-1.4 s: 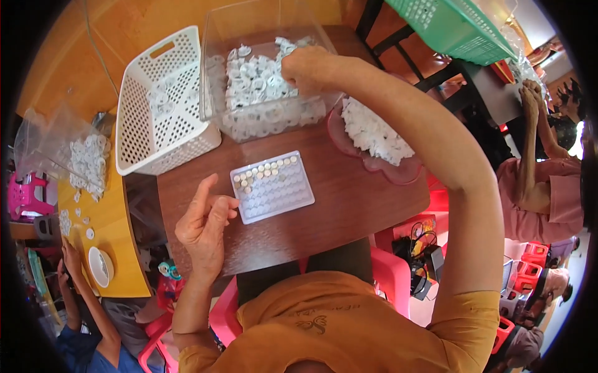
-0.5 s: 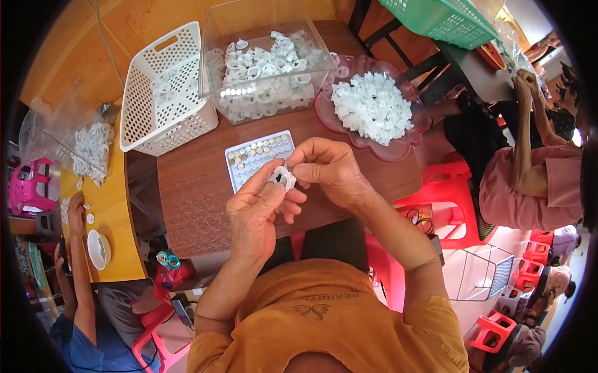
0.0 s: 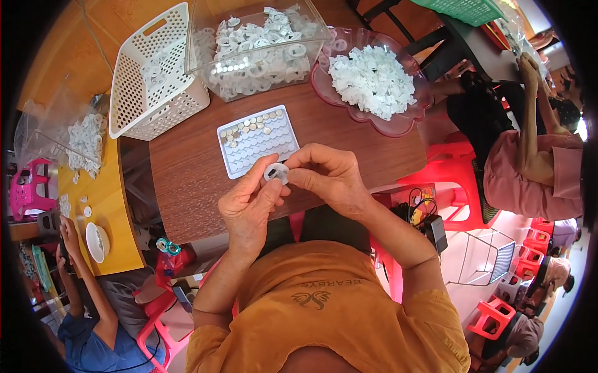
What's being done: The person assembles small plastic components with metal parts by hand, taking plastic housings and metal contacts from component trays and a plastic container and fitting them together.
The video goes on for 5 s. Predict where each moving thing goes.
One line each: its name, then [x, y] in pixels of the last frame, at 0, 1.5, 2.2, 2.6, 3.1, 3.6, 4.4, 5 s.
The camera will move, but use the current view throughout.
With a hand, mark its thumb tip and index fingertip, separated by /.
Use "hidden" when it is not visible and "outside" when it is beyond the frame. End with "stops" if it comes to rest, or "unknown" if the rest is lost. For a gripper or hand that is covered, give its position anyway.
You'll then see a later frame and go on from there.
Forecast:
round white plastic housing: [276, 174] [259, 179] [266, 184] [267, 187] [269, 192] [266, 192] [236, 187] [238, 186]
left hand: [278, 182]/[271, 155] [253, 182]/[258, 168] [263, 191]/[264, 171] [266, 194]/[266, 173] [269, 203]/[265, 180] [267, 201]/[264, 180] [231, 193]/[233, 176] [232, 192]/[235, 175]
right hand: [294, 177]/[288, 170] [275, 134]/[276, 131] [279, 186]/[277, 181] [281, 192]/[278, 185] [282, 204]/[282, 194] [276, 192]/[274, 183] [246, 146]/[241, 144] [253, 152]/[249, 149]

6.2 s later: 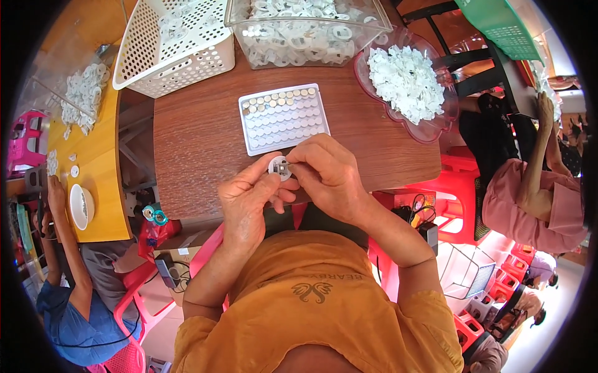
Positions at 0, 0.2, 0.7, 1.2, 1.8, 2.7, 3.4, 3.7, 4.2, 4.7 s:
round white plastic housing: [280, 169] [283, 170] [290, 173] [291, 177] [291, 178] [291, 180] [287, 174] stops
left hand: [274, 173]/[280, 156] [278, 175]/[283, 156] [287, 181]/[290, 160] [288, 186]/[290, 166] [289, 188]/[289, 164] [288, 187]/[289, 166] [284, 179]/[285, 160] stops
right hand: [298, 164]/[297, 160] [299, 169]/[300, 165] [300, 188]/[302, 169] [303, 185]/[302, 177] [298, 181]/[304, 175] [294, 180]/[296, 175] [292, 171]/[296, 173] stops

